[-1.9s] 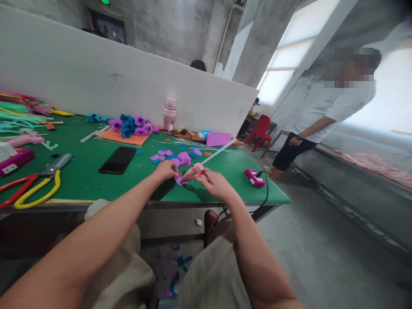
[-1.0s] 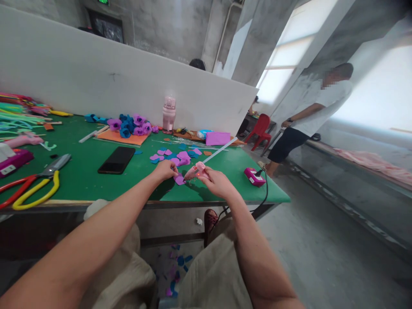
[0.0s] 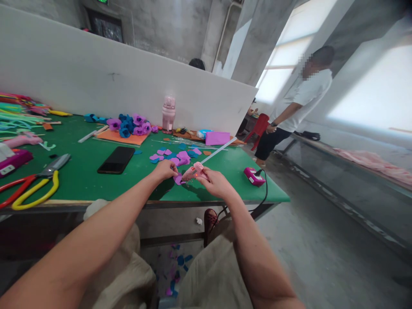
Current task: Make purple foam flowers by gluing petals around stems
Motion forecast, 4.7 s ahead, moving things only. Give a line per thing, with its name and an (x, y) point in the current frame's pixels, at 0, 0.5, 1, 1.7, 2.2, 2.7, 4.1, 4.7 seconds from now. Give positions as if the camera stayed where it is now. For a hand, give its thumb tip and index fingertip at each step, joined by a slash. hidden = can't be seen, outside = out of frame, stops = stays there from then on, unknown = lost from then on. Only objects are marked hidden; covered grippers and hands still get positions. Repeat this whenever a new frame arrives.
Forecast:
pink hot glue gun: (194, 171) (196, 170) (194, 170) (199, 169) (195, 172) (193, 171) (200, 171) (205, 171)
purple foam flower on a stem: (183, 157) (183, 158) (183, 157) (183, 158) (183, 158) (183, 157) (183, 158) (175, 162)
right hand: (197, 178)/(197, 175) (199, 177)/(200, 175) (198, 177)/(198, 174) (202, 176)/(202, 174) (198, 178)/(200, 177) (195, 178)/(196, 177) (202, 177)/(203, 176) (205, 172)/(203, 173)

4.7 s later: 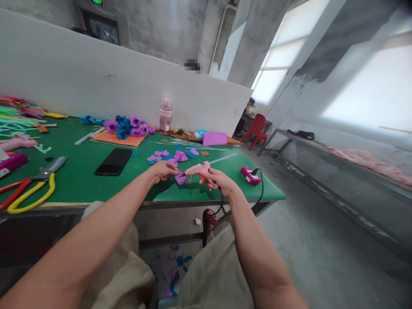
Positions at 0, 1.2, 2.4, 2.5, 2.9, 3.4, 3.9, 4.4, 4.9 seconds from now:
pink hot glue gun: (201, 171) (242, 171) stops
purple foam petal: (181, 179) (183, 184) (200, 158) (202, 157) (200, 157) (198, 157) (202, 153) (198, 159) (197, 160)
purple foam flower on a stem: (173, 163) (171, 162) (188, 154) (189, 154) (188, 153) (190, 155) (192, 161) (193, 156) (192, 157)
left hand: (182, 174)/(176, 172) (183, 177)/(180, 177) (188, 165)/(184, 167) (188, 165)/(184, 167) (190, 169)/(185, 169) (192, 171)/(186, 170) stops
right hand: (202, 172)/(200, 173) (192, 172)/(190, 176) (205, 159)/(204, 160) (207, 157)/(206, 158) (205, 157)/(203, 159) (201, 158)/(199, 160) (207, 154)/(205, 156) (200, 158)/(200, 160) (198, 157)/(199, 160)

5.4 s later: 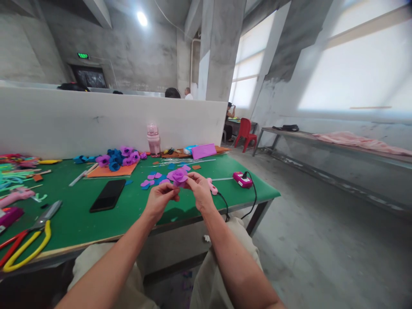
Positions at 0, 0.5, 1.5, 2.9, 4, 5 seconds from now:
left hand: (181, 190)/(177, 191) (179, 190)/(176, 191) (179, 190)/(176, 190) (179, 189)/(176, 191) (171, 182)/(173, 182) (174, 186)/(174, 184)
right hand: (183, 177)/(184, 178) (182, 180)/(179, 177) (181, 180)/(177, 179) (179, 185)/(177, 181) stops

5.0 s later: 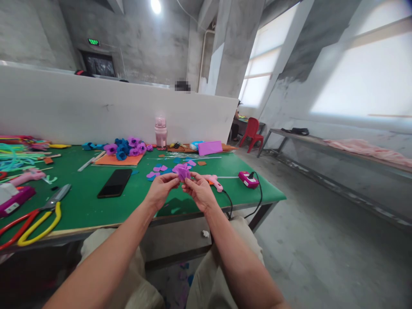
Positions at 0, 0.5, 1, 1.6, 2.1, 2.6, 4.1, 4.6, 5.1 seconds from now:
pink hot glue gun: (212, 180) (212, 180) (212, 180) (212, 180) (212, 180) (212, 180) hidden (198, 169) (198, 170)
purple foam flower on a stem: (182, 173) (182, 172) (181, 172) (179, 171) (179, 170) (181, 171) (170, 167) stops
left hand: (182, 179)/(181, 177) (183, 179)/(182, 176) (183, 180)/(183, 178) (183, 178)/(181, 174) (182, 177)/(181, 174) (183, 177)/(181, 174) (175, 172)/(173, 169) stops
right hand: (185, 179)/(187, 174) (185, 180)/(186, 175) (184, 181)/(186, 176) (183, 179)/(185, 175) (183, 179)/(184, 176) (222, 176)/(223, 182) unknown

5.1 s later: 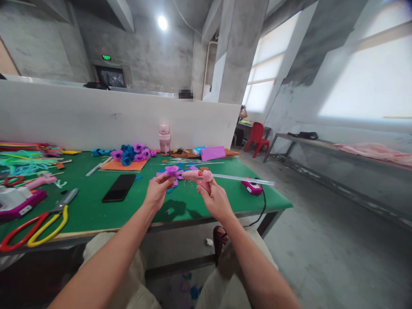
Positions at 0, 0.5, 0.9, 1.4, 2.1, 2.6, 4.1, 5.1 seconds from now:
right hand: (199, 186)/(201, 171) (199, 187)/(200, 172) (199, 186)/(199, 172) (199, 186)/(200, 172) (199, 187)/(199, 175) (200, 187)/(199, 176) (198, 189)/(198, 177) (198, 190)/(197, 179)

